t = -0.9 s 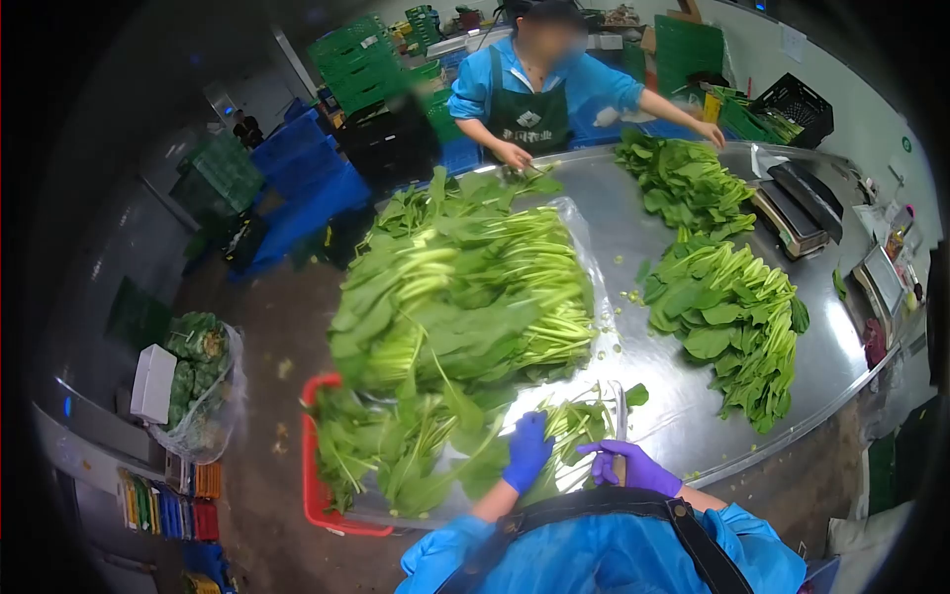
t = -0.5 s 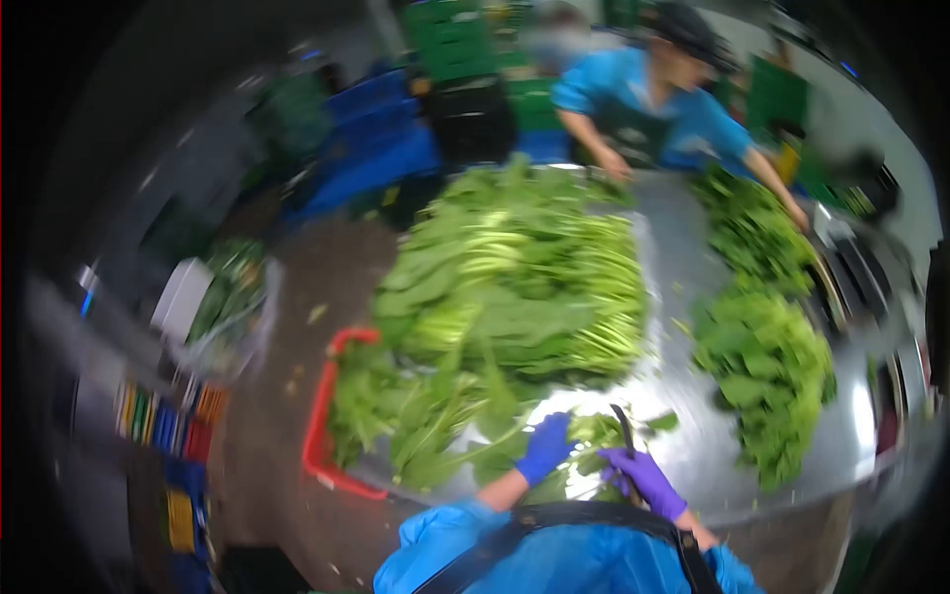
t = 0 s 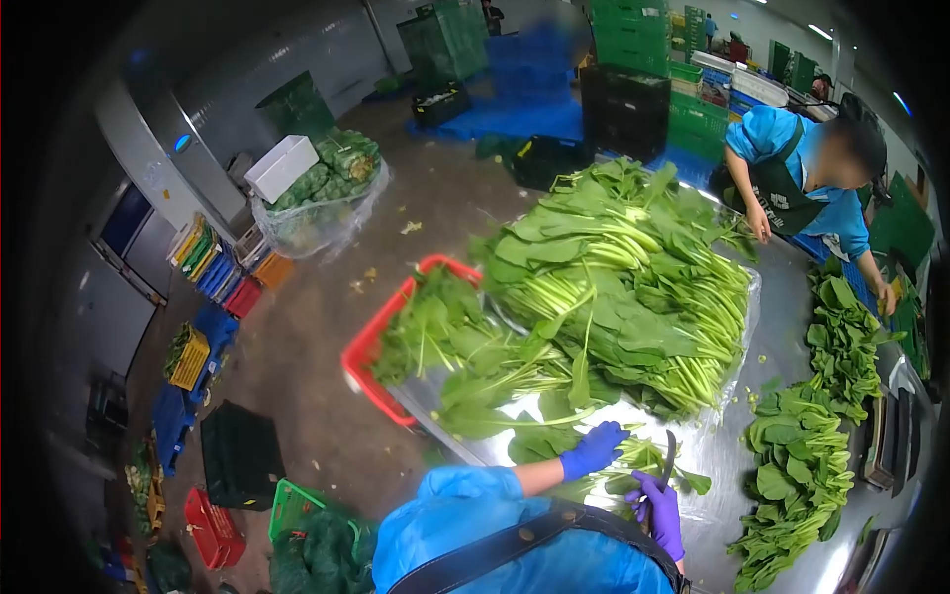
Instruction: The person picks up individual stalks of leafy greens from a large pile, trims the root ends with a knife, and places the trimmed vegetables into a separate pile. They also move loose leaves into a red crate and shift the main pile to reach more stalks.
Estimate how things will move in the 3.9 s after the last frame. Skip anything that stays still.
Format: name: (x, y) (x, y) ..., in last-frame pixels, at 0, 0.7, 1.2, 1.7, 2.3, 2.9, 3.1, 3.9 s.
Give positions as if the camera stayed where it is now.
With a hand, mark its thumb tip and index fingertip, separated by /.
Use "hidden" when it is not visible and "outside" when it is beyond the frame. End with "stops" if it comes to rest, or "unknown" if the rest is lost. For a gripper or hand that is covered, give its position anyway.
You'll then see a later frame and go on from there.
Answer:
left hand: (621, 454)/(629, 435) (632, 438)/(635, 413) (639, 487)/(644, 466) (634, 474)/(634, 456) (645, 460)/(643, 436) (644, 473)/(648, 456) (637, 474)/(640, 457) (645, 468)/(648, 452)
right hand: (646, 483)/(635, 476) (655, 474)/(644, 471) (651, 481)/(646, 468) (652, 475)/(649, 469) (662, 473)/(661, 464) (665, 473)/(670, 458) (661, 478)/(663, 466) (660, 476)/(664, 463)

